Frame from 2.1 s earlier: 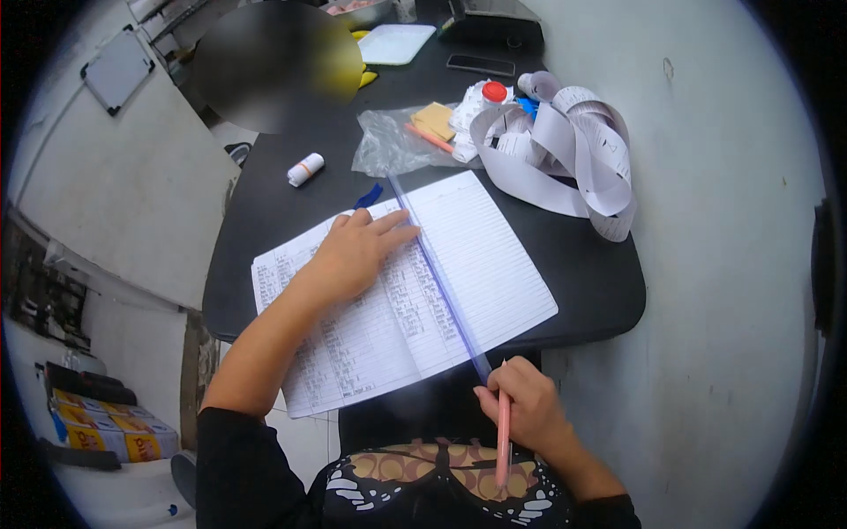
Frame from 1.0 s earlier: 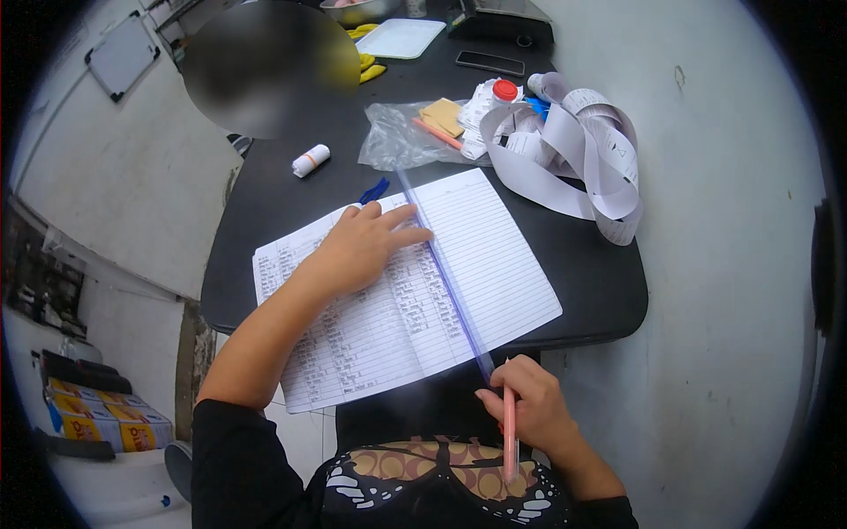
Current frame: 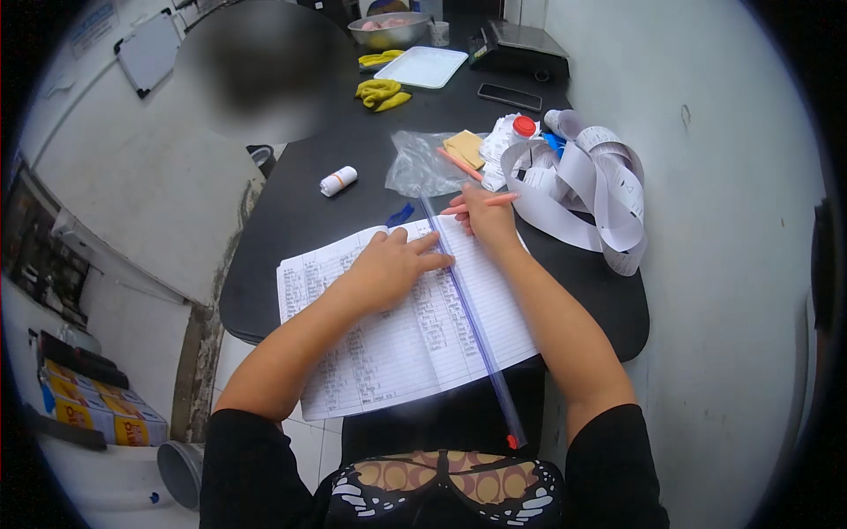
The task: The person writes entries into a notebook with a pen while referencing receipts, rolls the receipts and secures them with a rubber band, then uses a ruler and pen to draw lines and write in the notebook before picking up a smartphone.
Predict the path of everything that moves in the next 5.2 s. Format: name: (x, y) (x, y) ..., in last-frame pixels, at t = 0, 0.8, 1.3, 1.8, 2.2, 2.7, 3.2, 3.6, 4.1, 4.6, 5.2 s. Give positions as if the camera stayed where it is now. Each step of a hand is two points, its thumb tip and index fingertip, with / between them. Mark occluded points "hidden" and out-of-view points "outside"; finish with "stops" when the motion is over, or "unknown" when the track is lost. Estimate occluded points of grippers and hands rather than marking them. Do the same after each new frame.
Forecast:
translucent blue ruler: (471, 315) (471, 315) (471, 318) (471, 320) (473, 322) (535, 285) (556, 264) (560, 257) (545, 250) stops
pink pen: (482, 204) (475, 204) (472, 211) (538, 354) (547, 410) (609, 382) (632, 341) (640, 330) (587, 252) (482, 193) (482, 195)
left hand: (411, 267)/(447, 261) (418, 269)/(447, 262) (416, 271)/(445, 262) (412, 270)/(446, 260) (410, 268)/(445, 260) (443, 400)/(458, 349) (425, 387)/(445, 357) (402, 225)/(408, 222) (425, 221)/(431, 216) stops
right hand: (464, 185)/(454, 203) (455, 188)/(448, 206) (451, 202)/(453, 220) (511, 337)/(525, 353) (513, 414)/(529, 388) (597, 376)/(600, 362) (629, 333)/(629, 322) (633, 324)/(633, 315) (567, 234)/(563, 239) (451, 190)/(464, 194) (452, 199)/(463, 208)

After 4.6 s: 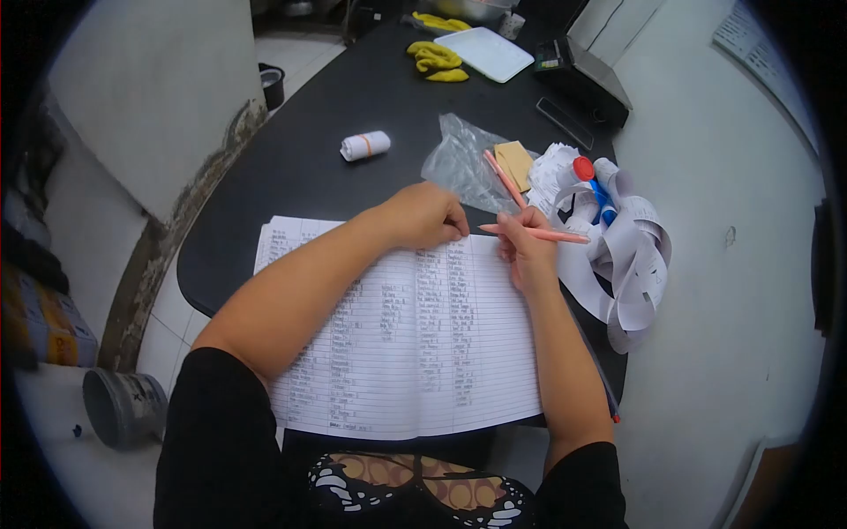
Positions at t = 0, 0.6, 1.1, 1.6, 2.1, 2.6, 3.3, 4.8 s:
right hand: (503, 215)/(514, 225) (498, 224)/(506, 239) (494, 225)/(505, 242) (496, 225)/(506, 242) (499, 224)/(509, 242) (501, 225)/(509, 241) (502, 224)/(510, 240) (507, 227)/(516, 244)

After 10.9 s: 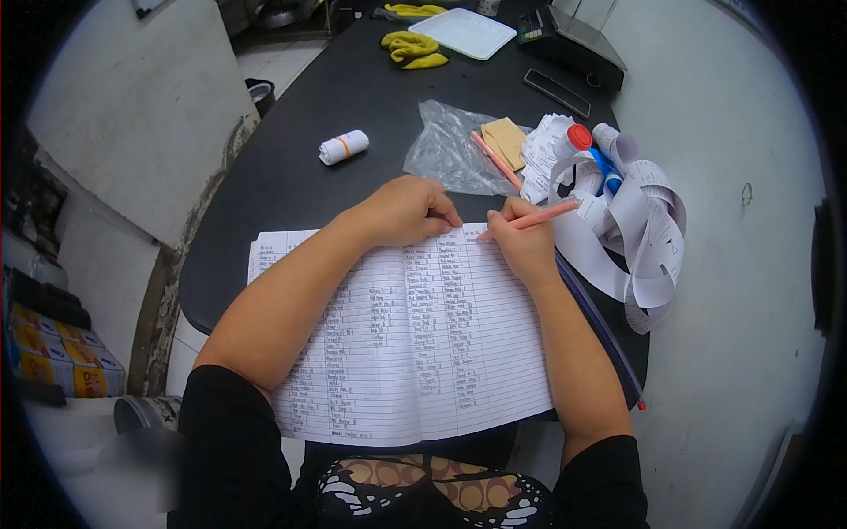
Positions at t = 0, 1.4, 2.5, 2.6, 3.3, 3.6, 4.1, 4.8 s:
pink pen: (529, 221) (474, 248) stops
black smartphone: (557, 93) (557, 93) (545, 94) (544, 95) (534, 96) (522, 93) (521, 64) (436, 107)
left hand: (445, 230)/(454, 224) (444, 219)/(455, 200) (461, 297)/(500, 249) (461, 297)/(500, 249) (458, 299)/(494, 254) (456, 301)/(492, 253) (473, 223)/(485, 173) (408, 129)/(430, 103)
right hand: (490, 216)/(505, 233) (570, 86)/(578, 86) (506, 81)/(526, 79) (502, 82)/(522, 80) (503, 93)/(522, 82) (509, 97)/(538, 74) (535, 57)/(527, 56) (430, 175)/(466, 81)

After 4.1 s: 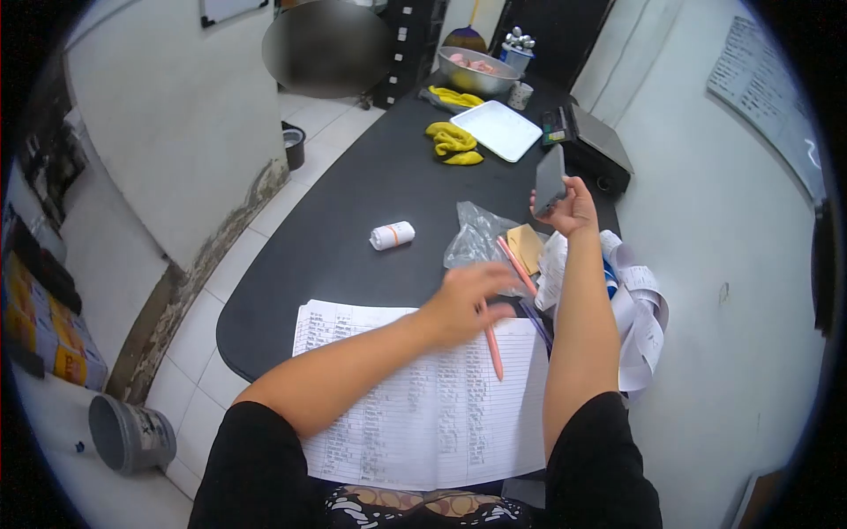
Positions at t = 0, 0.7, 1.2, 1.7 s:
black smartphone: (549, 181) (490, 231) (495, 243) (492, 246)
left hand: (501, 324)/(514, 286) (467, 248)/(484, 224) (466, 251)/(479, 233) (463, 252)/(477, 236)
right hand: (562, 179)/(554, 172) (477, 286)/(516, 214) (510, 283)/(519, 240) (507, 285)/(516, 240)

